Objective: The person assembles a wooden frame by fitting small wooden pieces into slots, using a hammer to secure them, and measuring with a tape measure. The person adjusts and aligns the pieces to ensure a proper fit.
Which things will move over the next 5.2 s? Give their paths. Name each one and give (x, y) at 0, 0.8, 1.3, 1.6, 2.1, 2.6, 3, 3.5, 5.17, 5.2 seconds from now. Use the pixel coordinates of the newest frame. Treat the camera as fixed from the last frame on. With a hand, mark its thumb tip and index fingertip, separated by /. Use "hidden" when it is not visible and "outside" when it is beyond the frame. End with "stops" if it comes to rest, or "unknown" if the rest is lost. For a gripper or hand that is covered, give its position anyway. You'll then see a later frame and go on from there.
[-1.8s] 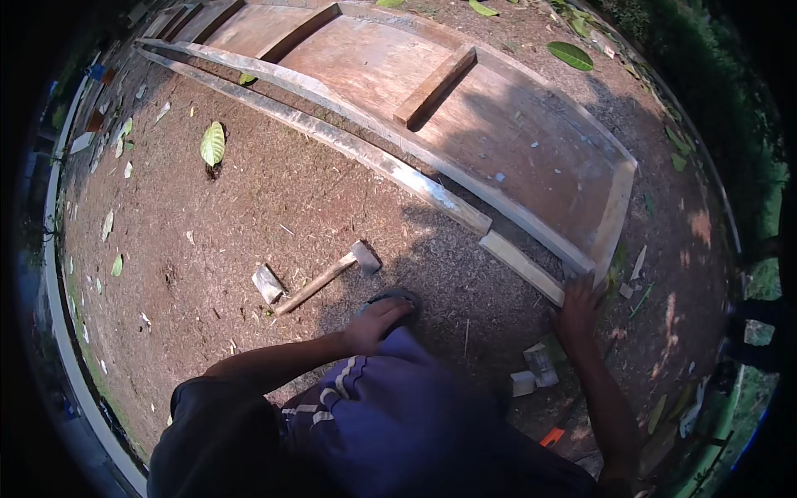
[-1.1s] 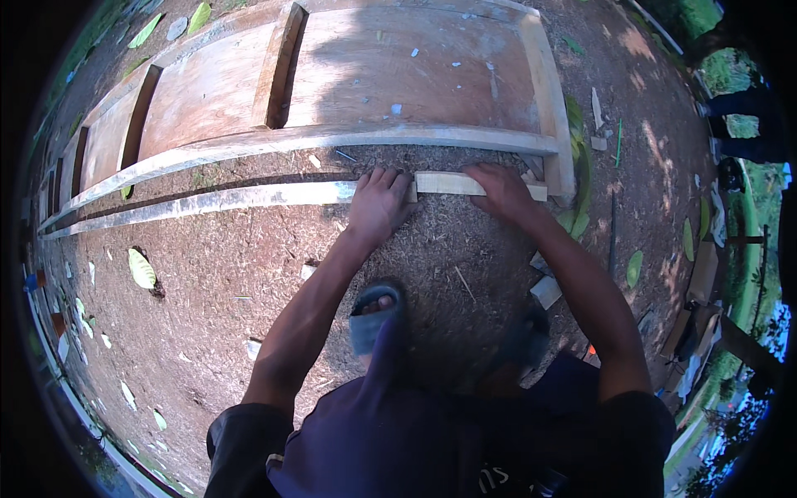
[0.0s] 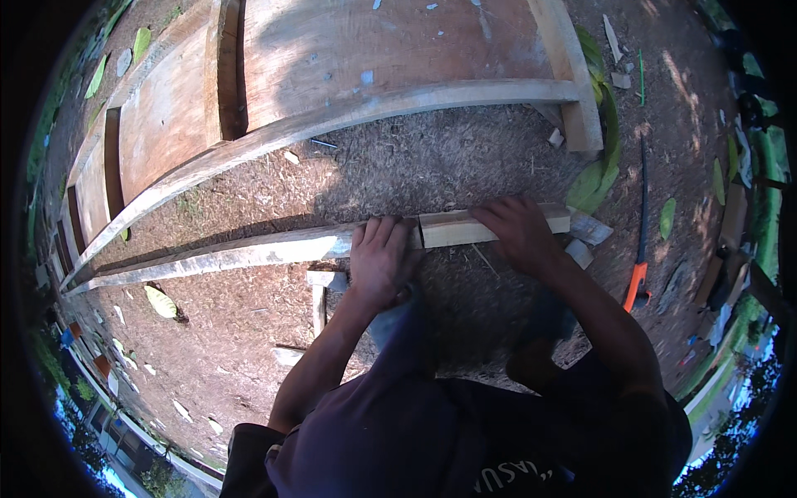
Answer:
long weathered wooden beam: (234, 255) (235, 252) (235, 263) (182, 279) (188, 295) (185, 299) (214, 286) (230, 280) (239, 280) (239, 279)
short pale wooden block: (491, 225) (491, 223) (495, 224) (488, 226) (491, 236) (491, 238) (498, 240) (498, 242) (498, 238) (499, 236)
left hand: (416, 249)/(409, 221) (420, 249)/(402, 229) (429, 252)/(409, 234) (431, 249)/(421, 224) (443, 255)/(437, 245) (440, 263)/(430, 243) (429, 267)/(423, 231) (428, 271)/(411, 244) stops
right hand: (497, 240)/(474, 210) (497, 236)/(473, 206) (496, 237)/(473, 208) (491, 236)/(476, 206) (504, 246)/(493, 218) (501, 249)/(492, 221) (484, 256)/(472, 220) (484, 263)/(476, 229) (485, 253)/(464, 233) (485, 252)/(464, 232)

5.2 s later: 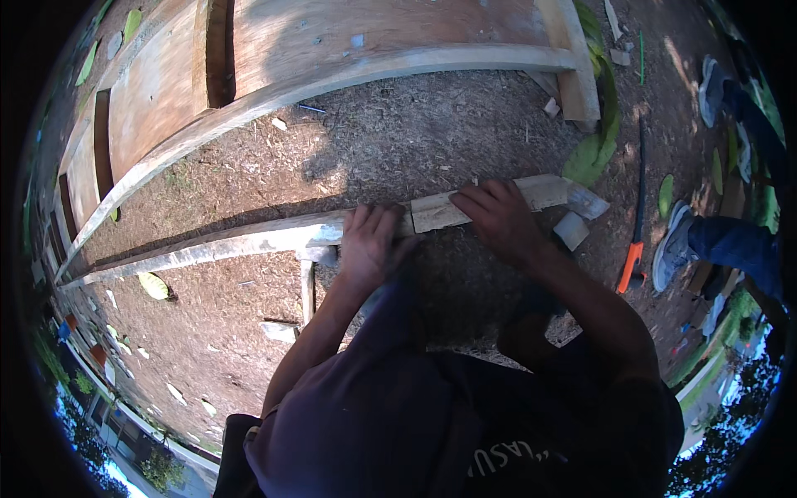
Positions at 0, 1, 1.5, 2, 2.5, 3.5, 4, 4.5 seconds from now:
long weathered wooden beam: (224, 244) (251, 235) (229, 237) (223, 238) (208, 242) stops
short pale wooden block: (492, 200) (523, 196) (503, 199) (498, 199) (508, 212) stops
flat brownish wooden plank: hidden (544, 79) (544, 79) (544, 79) (544, 79) (534, 92) (546, 117) (565, 153)
large wood-framed plywood panel: (255, 52) (255, 52) (255, 52) (255, 52) (255, 52) (317, 2) (315, 7) (278, 22)
left hand: (417, 241)/(401, 209) (418, 230)/(407, 198) (415, 225)/(398, 196) (423, 230)/(406, 184) (427, 162)/(400, 157) (433, 67)/(410, 52) (431, 73)/(411, 55) (434, 77)/(414, 61)
right hand: (477, 217)/(455, 196) (530, 195)/(536, 165) (534, 209)/(544, 174) (492, 214)/(502, 172) (552, 114)/(582, 100) (556, 145)/(568, 119) (607, 180)/(609, 154) (630, 191)/(627, 160)

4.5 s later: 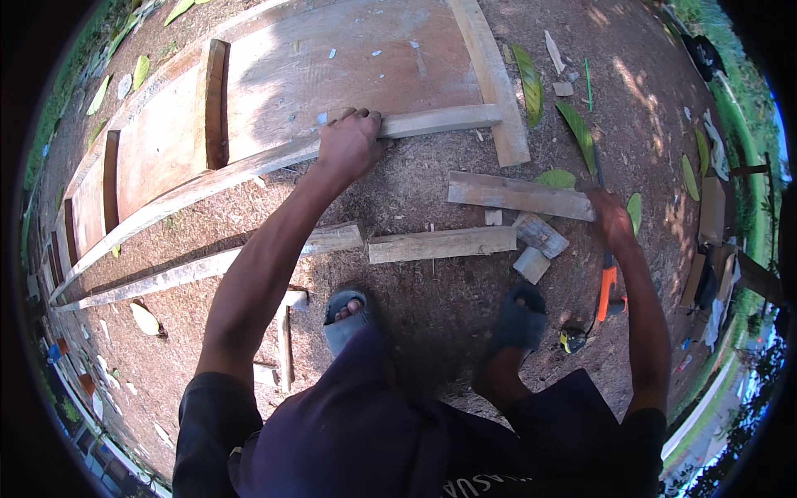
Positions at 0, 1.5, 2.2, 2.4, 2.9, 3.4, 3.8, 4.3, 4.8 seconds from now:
long weathered wooden beam: (193, 270) (205, 297) (211, 291) (208, 294) (215, 293) (220, 284) (215, 281) stops
short pale wooden block: (443, 244) (443, 244) (460, 249) (459, 260) (445, 276) (445, 256) (429, 251) (421, 247) (411, 243)
flat brownish wooden plank: (523, 195) (435, 238) (425, 257) (422, 260) (408, 244) stops
large wood-framed plywood panel: (255, 97) (243, 139) stops
left hand: (389, 140)/(371, 127) (369, 285)/(370, 258) (371, 268)/(363, 234) (376, 271)/(369, 238) (372, 285)/(373, 259) (366, 278)/(372, 256) (367, 284)/(350, 252) (372, 298)/(353, 266) (372, 305)/(355, 274)
right hand: (594, 219)/(586, 189) (526, 247)/(506, 213) (499, 257)/(508, 197) (505, 261)/(508, 198) (492, 294)/(479, 261) (493, 278)/(478, 245) (497, 270)/(478, 241) (503, 264)/(480, 235) (509, 249)/(480, 229)

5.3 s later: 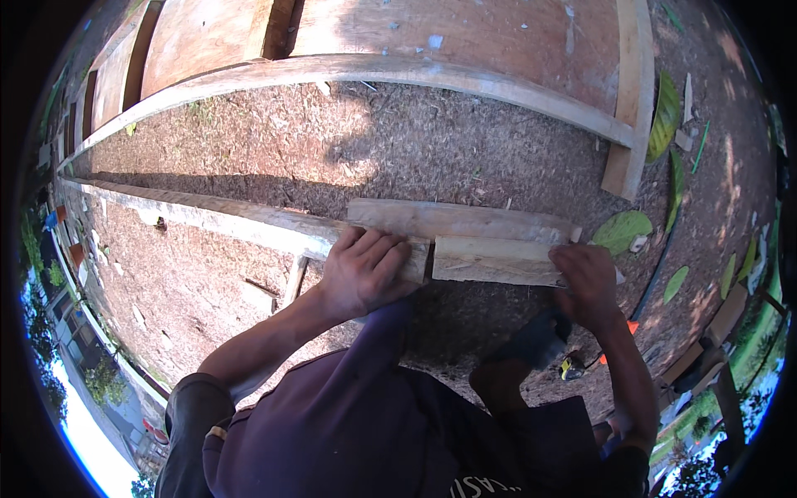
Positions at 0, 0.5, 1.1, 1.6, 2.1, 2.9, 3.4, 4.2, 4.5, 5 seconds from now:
short pale wooden block: (502, 261) (501, 249) (502, 245) (503, 243) (503, 246) (510, 278) (505, 266) (566, 206) (577, 201) (540, 218)
left hand: (410, 281)/(404, 245) (413, 265)/(409, 226) (415, 262)/(411, 223) (414, 258)/(417, 218) (419, 257)/(424, 213) (424, 272)/(435, 220) (436, 257)/(432, 234) (392, 246)/(401, 212) stops
right hand: (560, 287)/(553, 255) (566, 275)/(557, 241) (564, 278)/(557, 240) (565, 271)/(554, 234) (567, 268)/(560, 233) (548, 283)/(546, 271) (540, 306)/(548, 241) (589, 254)/(604, 219) (594, 250)/(610, 216) (575, 256)/(586, 221)

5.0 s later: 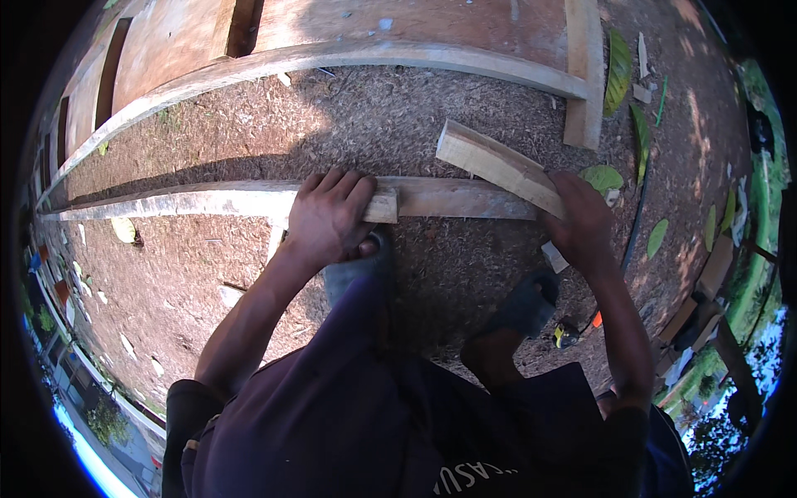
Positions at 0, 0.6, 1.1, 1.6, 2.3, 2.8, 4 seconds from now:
short pale wooden block: (504, 168) (548, 143) (482, 208) (478, 216) (476, 215) (486, 214) (490, 219)
left hand: (361, 226)/(366, 185) (362, 215)/(366, 183) (365, 216)/(369, 188) (367, 225)/(369, 194) (398, 231)/(400, 192) (398, 237)/(386, 182) (399, 230)/(386, 184)
right hand: (549, 213)/(555, 175) (571, 197)/(585, 167) (531, 237)/(529, 202) (524, 243)/(518, 207) (525, 239)/(517, 199) (508, 234)/(521, 207) (499, 237)/(466, 211)

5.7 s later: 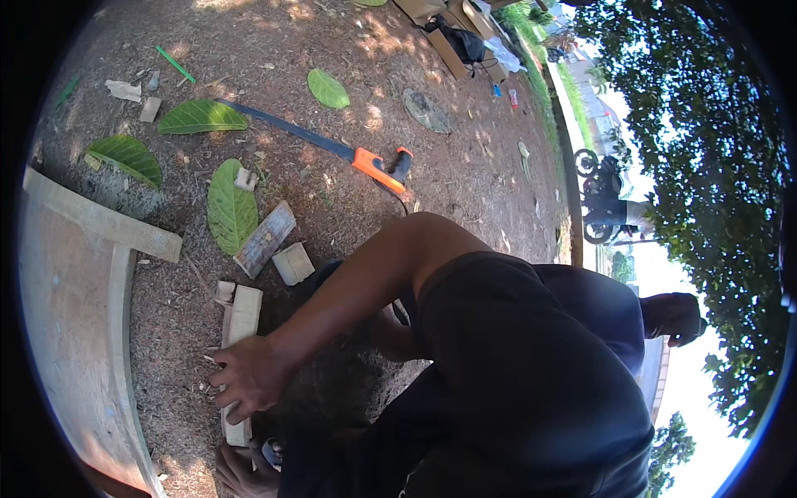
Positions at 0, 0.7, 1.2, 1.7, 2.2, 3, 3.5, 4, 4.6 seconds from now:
left hand: (247, 440)/(218, 440) (257, 435)/(221, 435) (256, 429)/(224, 430) (268, 428)/(230, 426) (262, 429)/(222, 428) (267, 433)/(235, 436) (265, 431)/(233, 435) (266, 427)/(232, 434) (267, 432)/(228, 440)
right hand: (255, 409)/(233, 413) (255, 336)/(206, 318) (265, 324)/(218, 323) (253, 319)/(240, 321) (263, 332)/(229, 341) (272, 336)/(232, 350) (262, 326)/(221, 346) stops

